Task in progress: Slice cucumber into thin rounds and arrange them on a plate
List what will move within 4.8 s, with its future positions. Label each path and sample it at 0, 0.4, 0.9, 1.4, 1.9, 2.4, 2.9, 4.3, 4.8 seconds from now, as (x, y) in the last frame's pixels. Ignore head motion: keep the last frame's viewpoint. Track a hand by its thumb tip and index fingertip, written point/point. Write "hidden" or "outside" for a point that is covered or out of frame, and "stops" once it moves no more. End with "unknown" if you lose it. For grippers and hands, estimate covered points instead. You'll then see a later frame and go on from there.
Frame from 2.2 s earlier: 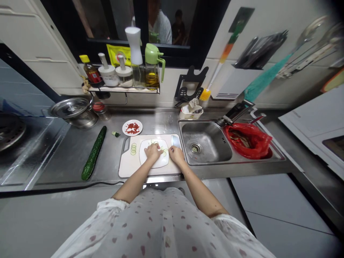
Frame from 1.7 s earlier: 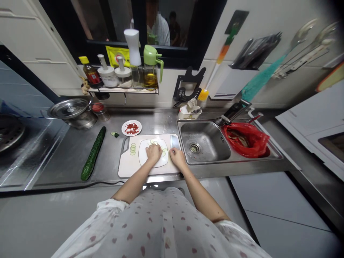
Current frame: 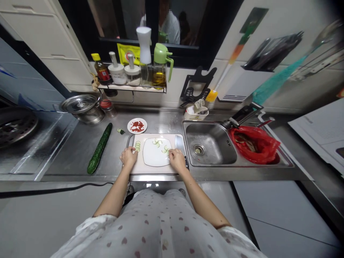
thin cucumber slice: (137, 150) (141, 149) (148, 148) (153, 149) (156, 150) (157, 151) (158, 153) (156, 157) (157, 159)
right hand: (171, 153)/(169, 151) (170, 152)/(167, 151) (156, 152)/(153, 149) (156, 150)/(155, 152) (159, 150)/(158, 152) (159, 152)/(158, 153) (160, 153)/(158, 154) (160, 161)/(158, 160) (159, 164)/(158, 163)

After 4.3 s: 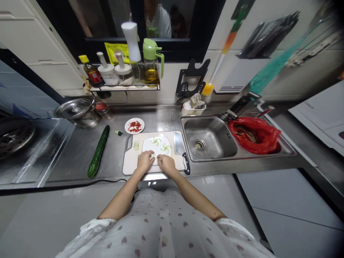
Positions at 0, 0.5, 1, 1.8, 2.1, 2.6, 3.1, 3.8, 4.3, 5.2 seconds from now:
thin cucumber slice: (136, 148) (136, 148) (136, 148) (136, 148) (136, 148) (136, 147) (137, 147) (147, 145) (149, 143) (150, 143)
left hand: (153, 158)/(154, 153) (154, 157)/(154, 155) (154, 157)/(154, 155) (153, 157)/(154, 154) (145, 153)/(146, 150) (136, 149)/(133, 147) (137, 146)/(136, 145) (148, 146)/(145, 142) (147, 141)/(149, 140) (151, 145)/(147, 137)
right hand: (159, 159)/(158, 159) (158, 162)/(157, 162) (158, 162)/(158, 162) (158, 161)/(157, 159) (162, 157)/(159, 154) (166, 159)/(164, 156) (165, 159)/(162, 157) (148, 145)/(148, 145) (151, 143)/(151, 145) (152, 144)/(153, 147)

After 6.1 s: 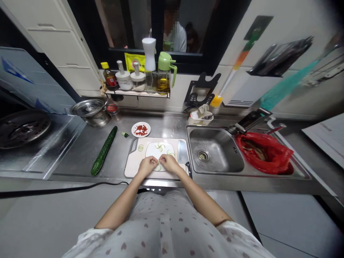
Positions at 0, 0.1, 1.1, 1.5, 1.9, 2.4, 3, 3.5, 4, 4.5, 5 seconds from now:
left hand: (157, 163)/(157, 162) (156, 164)/(157, 163) (156, 164)/(156, 164) (156, 164)/(156, 163) (158, 163)/(156, 163) (157, 164)/(156, 163) (157, 163)/(156, 163) (156, 161)/(154, 161) (153, 159)/(152, 159) (151, 158)/(150, 158) (141, 154)/(140, 152)
right hand: (161, 160)/(160, 161) (161, 162)/(160, 162) (161, 161)/(161, 162) (161, 162)/(161, 162) (161, 162)/(161, 162) (171, 158)/(169, 155) (170, 159)/(169, 155) (169, 158)/(169, 156) (169, 158)/(169, 156) (172, 155)/(169, 155) (179, 152)/(176, 151)

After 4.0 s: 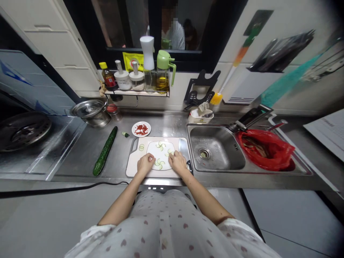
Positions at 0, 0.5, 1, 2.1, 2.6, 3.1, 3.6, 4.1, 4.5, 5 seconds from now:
thin cucumber slice: (141, 148) (141, 148) (141, 148) (142, 148) (158, 148) (157, 147) (155, 149) (152, 151) stops
left hand: (154, 158)/(153, 158) (152, 157)/(151, 157) (142, 153)/(141, 151) (141, 148)/(140, 147) (155, 150)/(155, 149) (155, 146)/(155, 147) (155, 151)/(153, 144) (150, 151)/(151, 145) stops
right hand: (170, 157)/(170, 155) (173, 154)/(170, 154) (180, 151)/(177, 149) (180, 157)/(177, 155) (161, 149)/(159, 147) (160, 149)/(159, 150) (158, 151)/(157, 153) (155, 152)/(154, 154) stops

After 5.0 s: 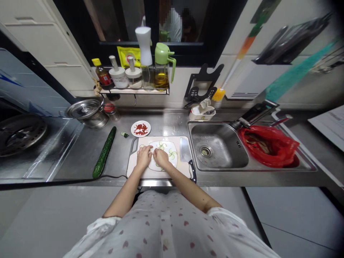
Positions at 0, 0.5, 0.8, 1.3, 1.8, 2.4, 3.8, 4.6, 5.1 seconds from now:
thin cucumber slice: (142, 145) hidden hidden hidden hidden hidden (143, 146) (154, 146) (156, 147)
left hand: (150, 152)/(152, 147) (151, 152)/(152, 149) (151, 152)/(152, 149) (151, 152)/(152, 149) (151, 152)/(152, 150) (149, 152)/(150, 149) (143, 146)/(142, 145) (155, 148)/(151, 142) (152, 143)/(158, 148)
right hand: (155, 153)/(155, 153) (155, 156)/(154, 155) (154, 156)/(154, 156) (155, 157)/(154, 156) (156, 157)/(154, 157) (155, 155)/(155, 157) (170, 160)/(167, 160) (158, 146)/(156, 148) (160, 146)/(158, 148)

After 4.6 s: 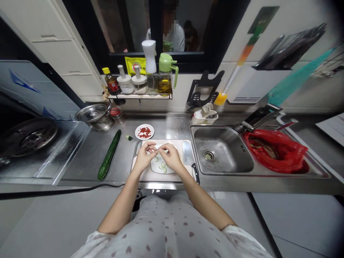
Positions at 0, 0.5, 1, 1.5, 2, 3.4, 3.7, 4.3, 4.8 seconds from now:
thin cucumber slice: (157, 148) (159, 149) (160, 148) (159, 149) (158, 150) (155, 155) stops
left hand: (158, 150)/(155, 144) (155, 146)/(161, 150) (158, 152)/(159, 145) (158, 152)/(156, 147) (157, 152)/(155, 149) (151, 157)/(153, 156) (151, 157)/(152, 155) (154, 155)/(153, 155) (155, 155)/(152, 154)

